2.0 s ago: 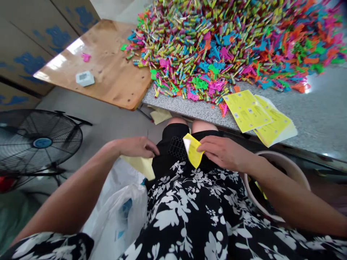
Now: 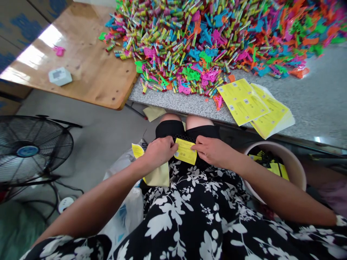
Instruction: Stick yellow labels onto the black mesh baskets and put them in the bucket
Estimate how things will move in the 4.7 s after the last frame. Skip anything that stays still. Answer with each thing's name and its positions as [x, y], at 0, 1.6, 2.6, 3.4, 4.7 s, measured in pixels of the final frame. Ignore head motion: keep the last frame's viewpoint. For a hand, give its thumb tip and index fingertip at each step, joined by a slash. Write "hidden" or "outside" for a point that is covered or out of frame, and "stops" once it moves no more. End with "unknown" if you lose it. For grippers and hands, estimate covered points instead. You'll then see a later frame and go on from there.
yellow label sheet with pale backing: [155, 172] [186, 137] [187, 141] hidden [176, 162]
yellow label: hidden hidden [190, 109] [203, 125] [194, 145]
right hand: [198, 152]/[194, 152] [203, 133]/[191, 126] [188, 122]/[186, 123] [217, 138]/[212, 136] [204, 156]/[200, 154]

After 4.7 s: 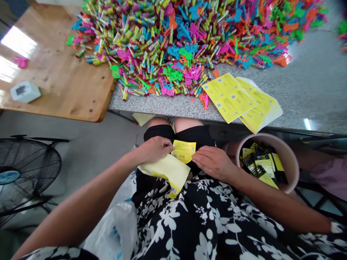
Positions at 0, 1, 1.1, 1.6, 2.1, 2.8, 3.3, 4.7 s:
yellow label sheet with pale backing: [167, 172] [172, 173] [172, 173] [166, 177] [165, 181] [157, 193] [128, 150] [112, 210]
yellow label: [184, 151] [186, 151] [186, 151] [183, 153] [186, 153] [187, 154] [277, 172] hidden
black mesh basket panel: [185, 154] [187, 154] [187, 154] [185, 154] [185, 155] [187, 155] [278, 180] hidden
left hand: [174, 148]/[170, 154] [175, 147]/[171, 152] [174, 147]/[170, 152] [170, 159]/[166, 155] [171, 167]/[173, 148] [164, 172]/[169, 158] [122, 143]/[138, 141] [107, 239]/[98, 222]
right hand: [195, 162]/[191, 160] [195, 161]/[195, 161] [196, 162]/[195, 162] [185, 164]/[183, 150] [193, 171]/[195, 147] [198, 168]/[192, 156] [263, 181]/[288, 167] [103, 236]/[96, 218]

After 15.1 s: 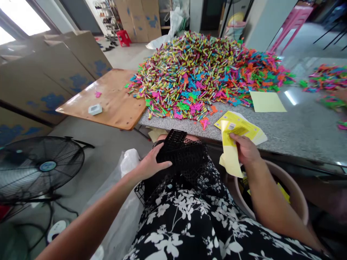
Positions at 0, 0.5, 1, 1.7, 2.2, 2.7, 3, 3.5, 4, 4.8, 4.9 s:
yellow label sheet with pale backing: [230, 148] [228, 152] [232, 150] [228, 137] [214, 128] [218, 125] [258, 149] [232, 157] [222, 144] [220, 148] [221, 148]
bunch of black mesh basket panels: [175, 163] [181, 169] [184, 172] [183, 168] [180, 161] [179, 158] [183, 158] [193, 164] [182, 162] [179, 167] [180, 167]
left hand: [170, 161]/[164, 143] [180, 158]/[179, 135] [183, 163]/[179, 146] [133, 205]/[134, 195] [147, 170]/[148, 163] [166, 144]/[165, 132] [177, 162]/[182, 139] [175, 178]/[178, 161] [181, 163]/[183, 139] [185, 164]/[185, 153] [186, 166]/[189, 150]
right hand: [229, 134]/[228, 132] [229, 142]/[229, 138] [242, 140]/[235, 138] [236, 128]/[239, 123] [217, 116]/[214, 115] [224, 114]/[221, 113] [257, 138]/[255, 137] [232, 155]/[228, 158] [223, 144]/[222, 147] [222, 150]/[220, 153] [223, 150]/[222, 153]

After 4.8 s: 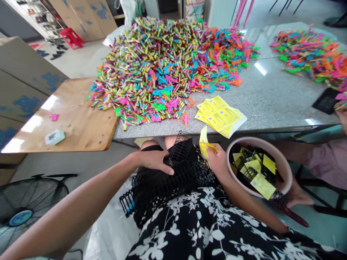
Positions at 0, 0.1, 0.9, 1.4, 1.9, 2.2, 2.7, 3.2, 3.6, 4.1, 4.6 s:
yellow label sheet with pale backing: [205, 144] [206, 144] [210, 145] [217, 144] [214, 147] [214, 149] [218, 151] [226, 140] [213, 141] [211, 138] [213, 133]
bunch of black mesh basket panels: [169, 178] [170, 177] [169, 173] [165, 181] [170, 188] [170, 190] [169, 172] [169, 182] [164, 172] [165, 179] [166, 174]
left hand: [173, 174]/[172, 159] [175, 176]/[176, 154] [174, 144]/[173, 144] [160, 179]/[157, 178] [164, 196]/[164, 191] [161, 200]/[166, 196] [163, 191]/[162, 188] [175, 212]/[175, 208] [163, 188]/[163, 183] [165, 180]/[164, 176] [164, 170]/[164, 153]
right hand: [208, 146]/[207, 148] [209, 146]/[209, 148] [211, 144]/[211, 147] [218, 141]/[218, 140] [215, 145]/[215, 147] [215, 146]/[215, 148] [219, 147]/[219, 148] [229, 136]/[227, 133] [213, 139]/[213, 135] [212, 134]/[210, 133] [214, 129]/[214, 125]

